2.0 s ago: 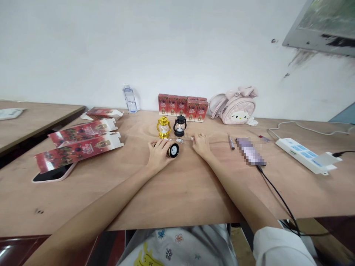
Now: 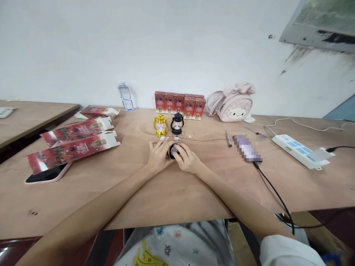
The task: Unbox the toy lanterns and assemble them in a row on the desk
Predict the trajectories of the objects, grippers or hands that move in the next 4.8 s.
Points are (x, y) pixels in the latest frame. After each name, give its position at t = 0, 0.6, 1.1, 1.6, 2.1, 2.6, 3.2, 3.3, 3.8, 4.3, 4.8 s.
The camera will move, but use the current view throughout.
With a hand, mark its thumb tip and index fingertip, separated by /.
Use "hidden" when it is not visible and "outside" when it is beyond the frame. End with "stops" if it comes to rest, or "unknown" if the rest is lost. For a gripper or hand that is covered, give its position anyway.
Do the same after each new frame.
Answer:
bronze toy lantern: (168, 150) (169, 150) (169, 151) (173, 150) (172, 149) (171, 152) (171, 153) (171, 153) (170, 155) stops
small white battery cover: (174, 151) (175, 151) (175, 151) (175, 150) (176, 149) (176, 153) (176, 155) (176, 155) (174, 157) stops
left hand: (176, 153)/(175, 144) (175, 152)/(175, 143) (175, 152)/(176, 146) (178, 155)/(175, 151) (176, 153)/(176, 137) (178, 158)/(177, 138) (180, 160)/(177, 138) (180, 160)/(177, 139) (178, 158)/(179, 142) (177, 158)/(177, 148) (178, 158)/(177, 151)
right hand: (176, 158)/(171, 154) (176, 158)/(167, 155) (179, 156)/(173, 150) (181, 151)/(183, 145) (177, 150)/(182, 152) (179, 152)/(177, 152) (179, 154)/(175, 153) (179, 154)/(174, 154) (179, 157)/(173, 156) stops

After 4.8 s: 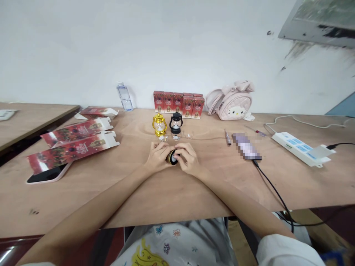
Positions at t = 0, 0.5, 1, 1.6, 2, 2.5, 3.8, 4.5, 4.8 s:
small white battery cover: (174, 157) (185, 142) (188, 135) stops
right hand: (177, 155)/(174, 157) (190, 141)/(188, 143) (191, 132)/(192, 134) (178, 155)/(177, 154) (176, 157)/(174, 157) (175, 159)/(176, 159) (176, 158)/(176, 159) stops

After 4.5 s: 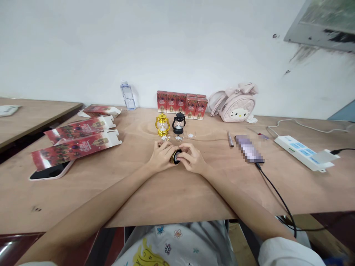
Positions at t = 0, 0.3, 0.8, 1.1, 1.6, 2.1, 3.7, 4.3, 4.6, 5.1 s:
bronze toy lantern: (172, 155) (172, 155) (172, 154) (171, 154) (171, 153) (171, 153) (167, 146) (169, 148) (173, 147) (185, 151)
small silver button batteries: hidden hidden (177, 154) (180, 154) (196, 136) hidden hidden hidden hidden hidden
left hand: (178, 158)/(179, 149) (179, 158)/(178, 149) (179, 157)/(179, 147) (178, 157)/(178, 147) (178, 157)/(177, 146) (178, 157)/(178, 146) (173, 150)/(183, 148) (176, 152)/(183, 152) (178, 155)/(185, 157) (183, 167)/(194, 171)
right hand: (179, 158)/(178, 159) (180, 157)/(178, 159) (180, 156)/(178, 157) (181, 156)/(179, 159) (196, 136)/(192, 138) (190, 135)/(191, 135) (186, 119)/(187, 117) (188, 136)/(188, 136) (182, 127)/(184, 132) (181, 144)/(180, 141)

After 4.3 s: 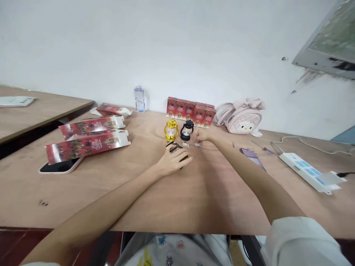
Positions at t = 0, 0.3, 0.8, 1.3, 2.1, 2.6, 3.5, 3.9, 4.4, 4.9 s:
bronze toy lantern: (177, 154) (181, 153) (195, 159) (206, 131) (201, 132) stops
red cardboard lantern box: (199, 116) (199, 116) (199, 116) (199, 116) (199, 116) (199, 114) (190, 148) (187, 149) stops
left hand: (184, 158)/(191, 159) (186, 162)/(193, 164) (190, 174)/(203, 179) (185, 169)/(187, 168) (184, 169)/(187, 168) (184, 168)/(187, 169) (184, 151)/(180, 142) (181, 146)/(177, 143) (179, 146)/(177, 142) (178, 144)/(177, 142)
right hand: (195, 143)/(195, 143) (191, 134)/(192, 139) (193, 151)/(190, 148) (206, 126)/(206, 123) (199, 106)/(199, 105) (199, 119)/(200, 109) (208, 145)/(209, 136) (206, 150)/(202, 142) (201, 156)/(201, 144) (202, 158)/(205, 146)

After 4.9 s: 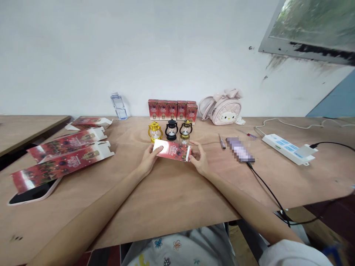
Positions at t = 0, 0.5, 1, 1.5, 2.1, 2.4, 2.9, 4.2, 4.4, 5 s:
red cardboard lantern box: (171, 151) (168, 144) (167, 144) (169, 146) (166, 144) (163, 141) (164, 141) (170, 147) (171, 148) (172, 152)
left hand: (162, 146)/(162, 144) (155, 141)/(158, 142) (155, 141)/(159, 143) (158, 142)/(159, 144) (153, 141)/(156, 142) (150, 139)/(154, 141) (151, 140)/(155, 141) (160, 144)/(160, 143) (162, 147)/(161, 144) (164, 148)/(162, 144)
right hand: (188, 156)/(190, 143) (196, 143)/(192, 148) (198, 142)/(197, 157) (194, 151)/(193, 145) (193, 152)/(194, 145) (190, 147)/(192, 151) (193, 147)/(196, 151) (185, 155)/(189, 146) stops

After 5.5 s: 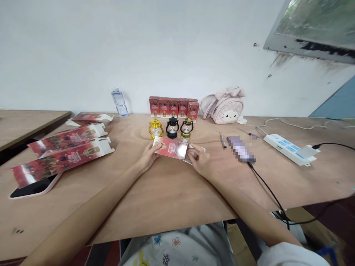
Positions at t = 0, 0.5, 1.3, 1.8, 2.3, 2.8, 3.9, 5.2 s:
red cardboard lantern box: (172, 149) (164, 143) (157, 138) (159, 142) (166, 151) (176, 158) (179, 156) (177, 144)
red toy lantern: hidden (185, 145) (209, 129) (201, 129) stops
left hand: (162, 144)/(163, 142) (154, 138)/(159, 140) (148, 135)/(157, 138) (150, 136)/(159, 137) (154, 140)/(160, 138) (163, 150)/(163, 144) (161, 146)/(167, 142) (161, 143)/(162, 139)
right hand: (188, 153)/(189, 146) (198, 149)/(197, 147) (215, 118)/(218, 110) (207, 119)/(207, 115) (181, 147)/(175, 153) (186, 157)/(177, 154) (189, 151)/(183, 153) (190, 145)/(194, 144)

